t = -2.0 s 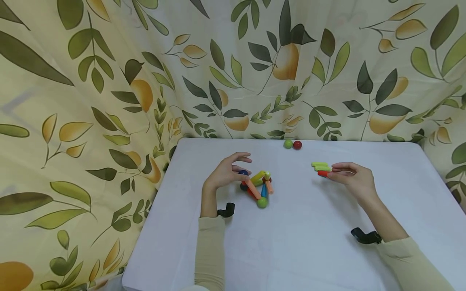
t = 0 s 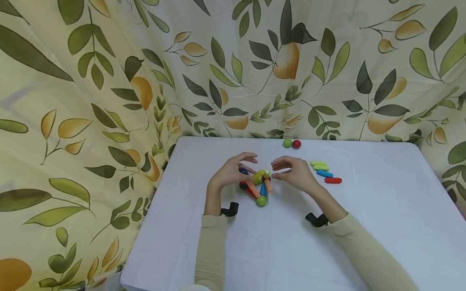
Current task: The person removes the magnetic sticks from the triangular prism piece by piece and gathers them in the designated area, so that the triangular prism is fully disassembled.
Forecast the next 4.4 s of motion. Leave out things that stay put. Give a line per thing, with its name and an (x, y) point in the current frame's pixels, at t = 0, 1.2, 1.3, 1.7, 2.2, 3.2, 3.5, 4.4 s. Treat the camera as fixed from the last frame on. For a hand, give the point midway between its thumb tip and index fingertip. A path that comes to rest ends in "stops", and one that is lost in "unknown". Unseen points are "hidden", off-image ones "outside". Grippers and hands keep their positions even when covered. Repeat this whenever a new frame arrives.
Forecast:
short lime magnetic stick: (267, 174) (268, 169) (270, 167) (279, 164) (294, 167) (331, 178) (336, 184) (331, 185)
right hand: (280, 170) (275, 166) (275, 166) (285, 160) (307, 158) (345, 170) (352, 176) (331, 167)

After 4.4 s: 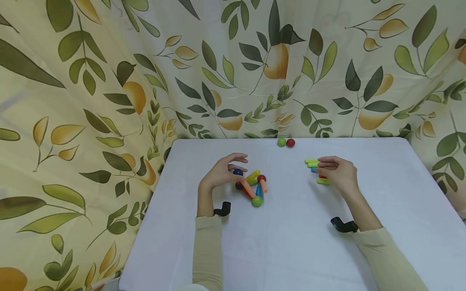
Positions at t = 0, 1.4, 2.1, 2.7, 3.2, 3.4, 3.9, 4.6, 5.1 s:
long yellow magnetic stick: (253, 175) (251, 177) (252, 173) (259, 167) (266, 161) (270, 160) (275, 157) stops
right hand: (324, 164) (260, 169) (263, 165) (273, 158) (282, 153) (285, 152) (291, 152) (295, 149) (283, 159)

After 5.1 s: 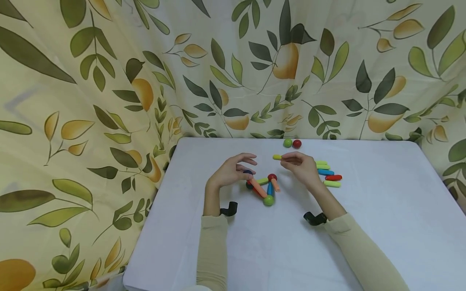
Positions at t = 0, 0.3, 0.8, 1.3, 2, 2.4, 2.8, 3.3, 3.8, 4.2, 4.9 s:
long peach magnetic stick: (275, 184) (275, 184) (275, 184) (275, 185) (280, 172) (282, 169) (283, 168) (284, 168) stops
left hand: (263, 168) (264, 167) (263, 167) (263, 167) (263, 167) (263, 167) (263, 167) (263, 167) (274, 168) (286, 165) (284, 165)
right hand: (290, 160) (287, 174) (280, 184) (279, 183) (289, 162) (295, 156) (297, 158) (291, 164) (300, 160) (304, 156) (307, 158)

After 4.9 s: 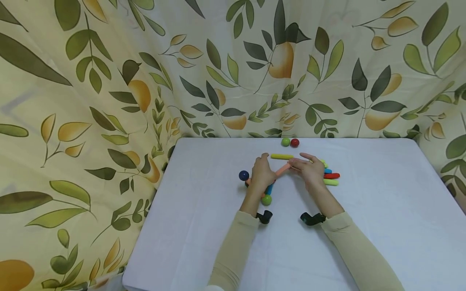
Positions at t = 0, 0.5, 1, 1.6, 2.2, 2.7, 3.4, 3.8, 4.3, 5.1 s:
long peach magnetic stick: (283, 169) (284, 170) (285, 170) (285, 170) (294, 153) (285, 157) stops
left hand: (281, 164) (280, 168) (280, 168) (280, 168) (278, 169) (280, 170) (280, 168) (269, 157) (245, 161) (248, 173)
right hand: (305, 157) (305, 157) (305, 157) (305, 157) (315, 147) (304, 151) (300, 154) (301, 152) (281, 160) (257, 177)

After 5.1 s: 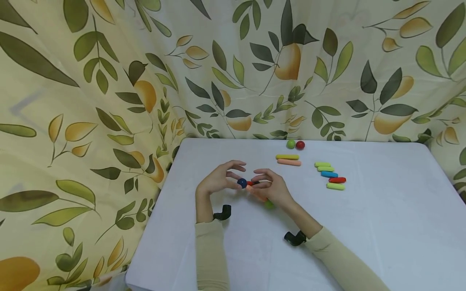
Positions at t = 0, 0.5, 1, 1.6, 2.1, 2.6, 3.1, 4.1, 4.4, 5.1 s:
long peach magnetic stick: (256, 193) (262, 194) (259, 192) (275, 189) (276, 189) (275, 189) (276, 189) (292, 169) (289, 169) (289, 168)
right hand: (261, 180) (264, 178) (263, 179) (284, 177) (282, 187) (278, 183) (280, 183) (302, 165) (305, 162) (309, 159)

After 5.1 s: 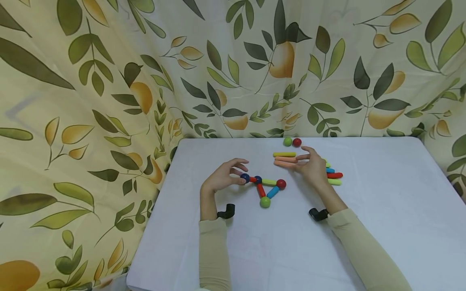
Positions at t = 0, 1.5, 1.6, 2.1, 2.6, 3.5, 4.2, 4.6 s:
dark blue magnetic ball: (245, 178) (251, 173) (254, 171) (257, 166) (258, 166) (257, 167) (263, 155) (288, 142)
left hand: (256, 172) (259, 168) (261, 166) (261, 161) (264, 163) (267, 165) stops
right hand: (306, 156) (268, 170) (268, 169) (269, 161) (263, 161) (262, 161) (270, 148) (295, 137)

